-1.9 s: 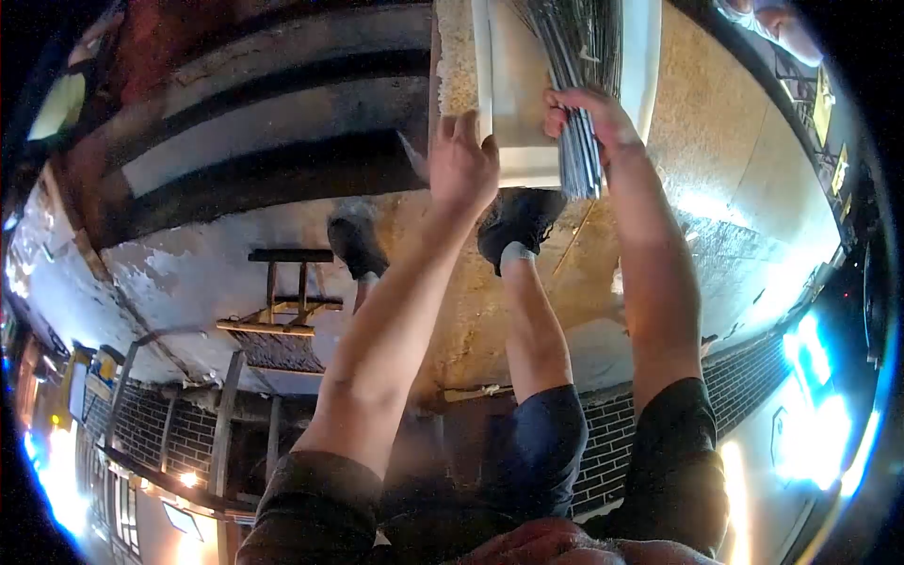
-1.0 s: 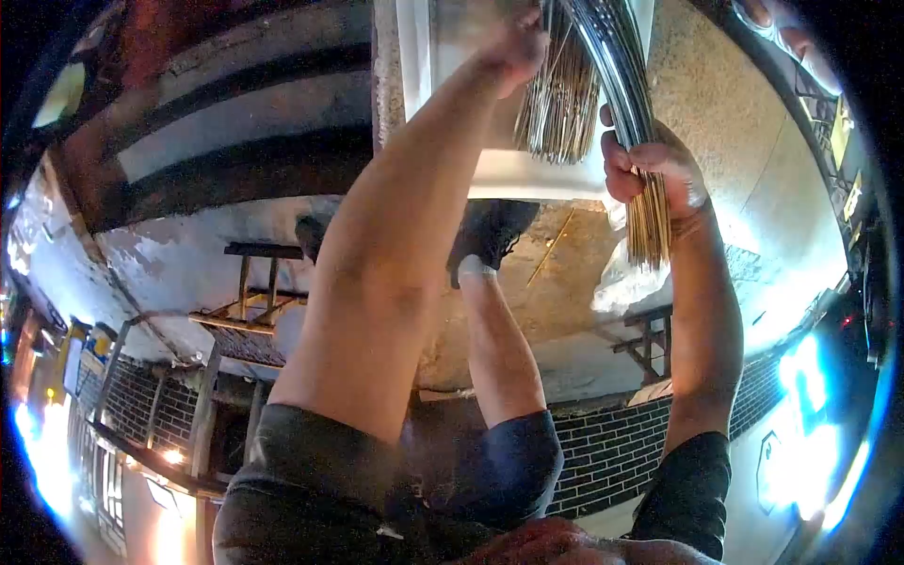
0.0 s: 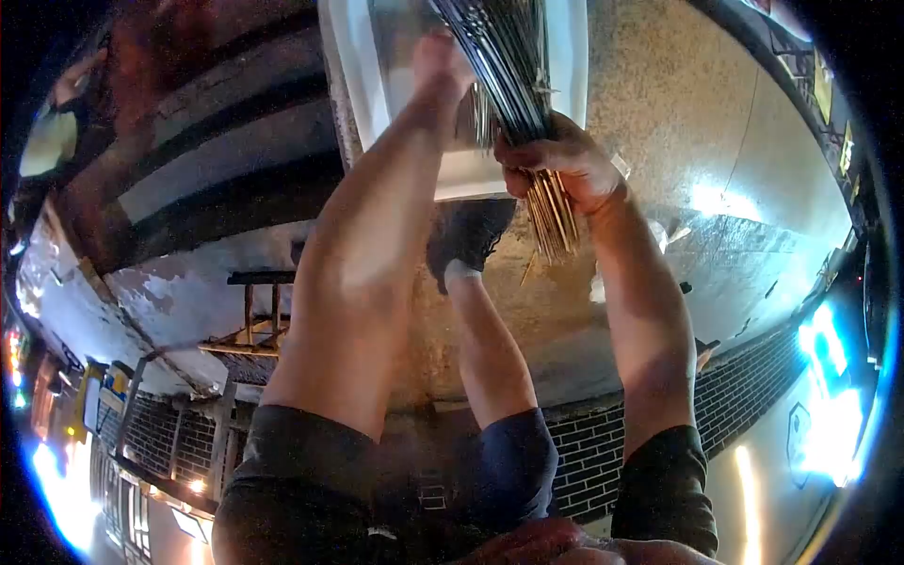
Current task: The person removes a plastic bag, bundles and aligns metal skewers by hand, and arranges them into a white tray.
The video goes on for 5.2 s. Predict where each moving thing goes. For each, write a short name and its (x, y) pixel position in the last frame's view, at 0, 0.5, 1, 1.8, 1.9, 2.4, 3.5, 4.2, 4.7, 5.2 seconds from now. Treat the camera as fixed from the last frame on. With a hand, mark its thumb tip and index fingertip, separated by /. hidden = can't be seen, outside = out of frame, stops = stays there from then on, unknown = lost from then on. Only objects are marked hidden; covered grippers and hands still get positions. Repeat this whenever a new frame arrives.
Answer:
bundle of metal skewers: (516, 92) (526, 89) (587, 129) (626, 245) (630, 247) (644, 247) (533, 381) (481, 317) stops
left hand: (484, 44)/(469, 39) (485, 39)/(474, 25) (466, 32)/(458, 37) (477, 22)/(451, 20) (483, 21)/(457, 23) (434, 17)/(404, 22) (518, 413)/(515, 409) (490, 353)/(489, 357) (489, 345)/(493, 351) (481, 336)/(480, 346)
right hand: (518, 160)/(496, 134) (526, 158)/(503, 140) (582, 242)/(573, 203) (600, 315)/(599, 300) (601, 315)/(602, 301) (625, 311)/(621, 297) (522, 407)/(518, 410) (469, 318)/(462, 312) (486, 319)/(488, 320) (503, 324)/(498, 326)

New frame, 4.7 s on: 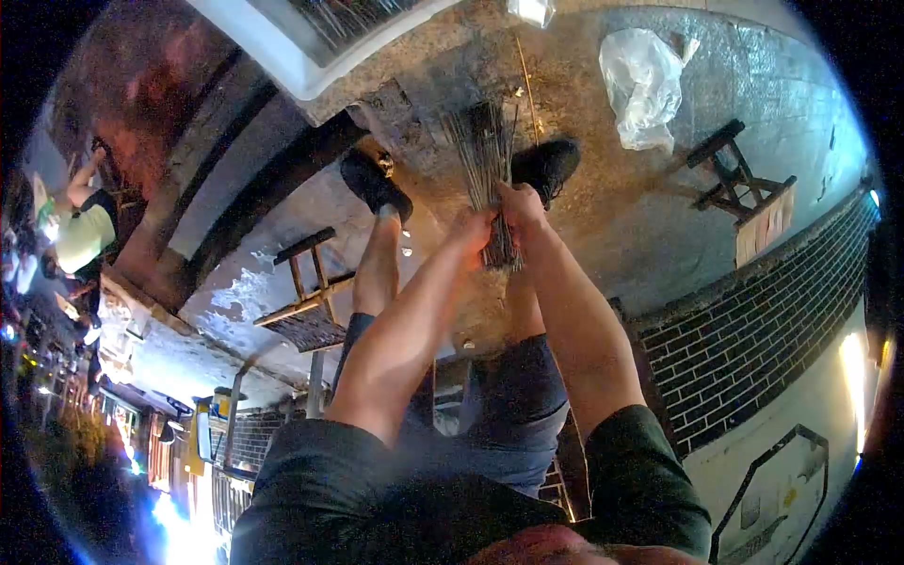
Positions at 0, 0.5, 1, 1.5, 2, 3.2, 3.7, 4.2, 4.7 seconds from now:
left hand: (497, 210)/(507, 216) (490, 206)/(495, 219) (495, 210)/(493, 213) (503, 208)/(494, 208) (494, 211)/(488, 208) (486, 212)/(478, 214) (482, 224)/(476, 225) (481, 218)/(483, 220) (501, 209)/(503, 209)
right hand: (494, 189)/(503, 194) (512, 186)/(513, 194) (507, 183)/(506, 199) (512, 183)/(510, 199) (506, 185)/(514, 195) (507, 184)/(511, 197) (489, 201)/(498, 206) (499, 184)/(500, 187) (507, 172)/(504, 182)

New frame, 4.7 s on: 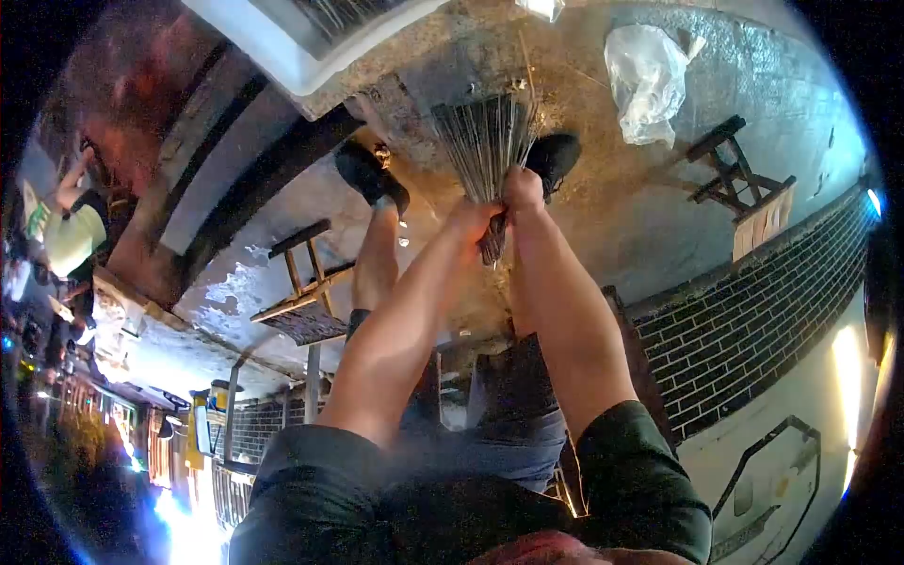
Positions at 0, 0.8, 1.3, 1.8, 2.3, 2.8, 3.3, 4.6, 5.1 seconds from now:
left hand: (504, 206)/(506, 206) (490, 194)/(500, 200) (485, 194)/(493, 201) (495, 195)/(503, 203) (494, 199)/(501, 205) (485, 197)/(492, 204) (474, 198)/(486, 209) (472, 202)/(473, 201) (490, 200)/(487, 207)
right hand: (510, 167)/(506, 176) (497, 203)/(493, 203) (480, 206)/(491, 202) (502, 184)/(494, 196) (485, 213)/(480, 216) (480, 170)/(479, 183) (480, 178)/(480, 184) (480, 180)/(477, 175) (500, 172)/(512, 172)

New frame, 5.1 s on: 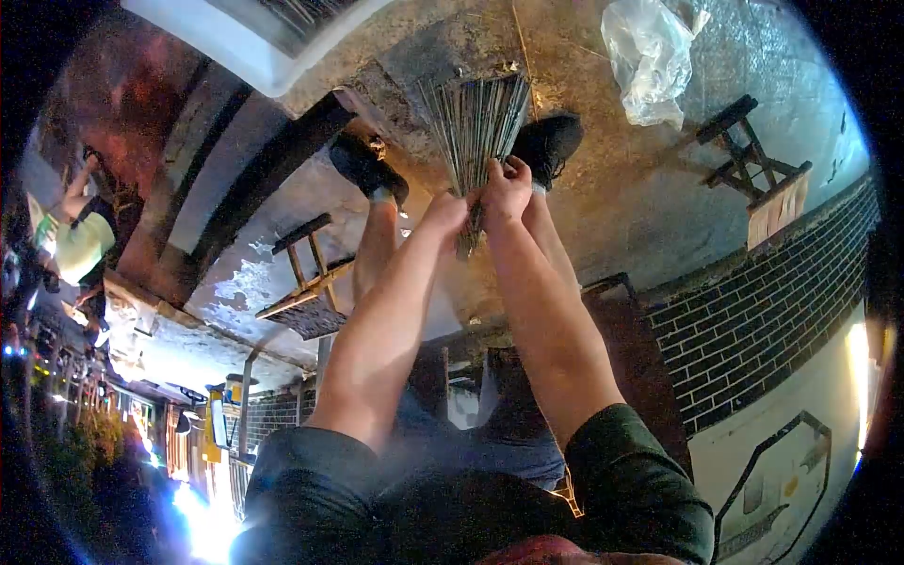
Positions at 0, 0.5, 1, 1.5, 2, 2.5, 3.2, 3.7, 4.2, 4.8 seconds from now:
bundle of metal skewers: (473, 153) (473, 154) (477, 153) (477, 154) (478, 152) (478, 152) (480, 152) (471, 184) (389, 69) (223, 22)
left hand: (481, 190)/(480, 197) (487, 199)/(489, 201) (490, 198)/(490, 198) (490, 204)/(490, 205) (491, 202)/(490, 200) (493, 203)/(491, 202) (491, 205)/(492, 203) (492, 256)/(486, 253) (458, 227)/(407, 171) (313, 309)/(313, 306)
right hand: (493, 160)/(507, 159) (497, 156)/(508, 156) (493, 155)/(502, 156) (500, 158)/(499, 153) (502, 156)/(507, 160) (514, 143)/(508, 144) (493, 153)/(500, 150) (460, 191)/(470, 188) (366, 138)/(387, 84) (211, 47)/(221, 31)

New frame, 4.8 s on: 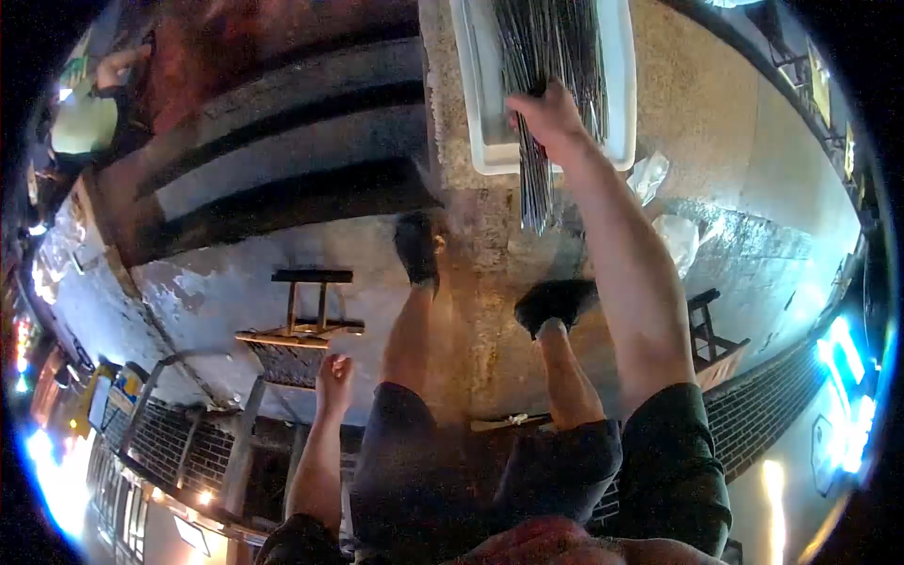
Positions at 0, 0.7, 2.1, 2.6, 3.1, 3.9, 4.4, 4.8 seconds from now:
bundle of metal skewers: (533, 92) (529, 101) (505, 75) hidden hidden hidden hidden hidden
small bunch of metal skewers: hidden hidden hidden (508, 111) (552, 114) (485, 86) (490, 88) hidden
left hand: (350, 364)/(345, 361) (353, 376)/(354, 374) (353, 377)/(354, 375) (353, 379)/(354, 377) (355, 378)/(356, 377) (327, 369)/(329, 370) (424, 264)/(422, 260) (483, 96)/(485, 88)
right hand: (509, 97)/(516, 92) (515, 123)/(522, 117) (491, 102)/(496, 105) (485, 113)/(494, 116) (548, 119)/(543, 139) (476, 94)/(482, 120) (492, 103)/(489, 114) (520, 86)/(519, 100)

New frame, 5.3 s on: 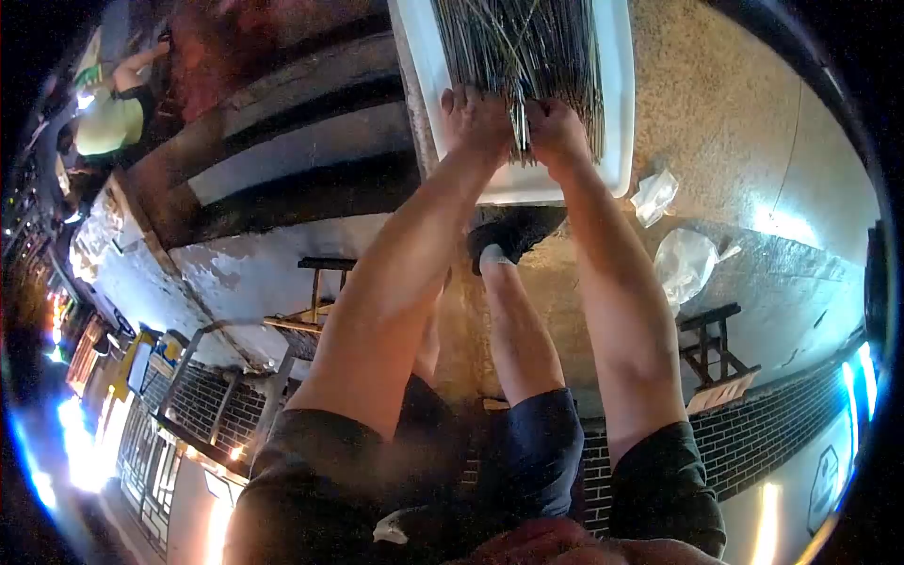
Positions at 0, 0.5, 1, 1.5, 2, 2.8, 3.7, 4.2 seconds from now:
wooden skewer: hidden hidden hidden outside outside outside (390, 136) (356, 198)
left hand: (496, 114)/(477, 95) (463, 41)/(454, 39) (453, 7)/(441, 6) (451, 10)/(440, 10) outside/(453, 2) outside/(454, 1) (396, 96)/(404, 102) (364, 157)/(367, 165)
right hand: (526, 104)/(533, 113) (536, 103)/(542, 115) (553, 127)/(547, 140) (541, 133)/(536, 131) (540, 136)/(536, 133) (536, 143)/(530, 149) (511, 103)/(520, 74) (620, 243)/(631, 233)

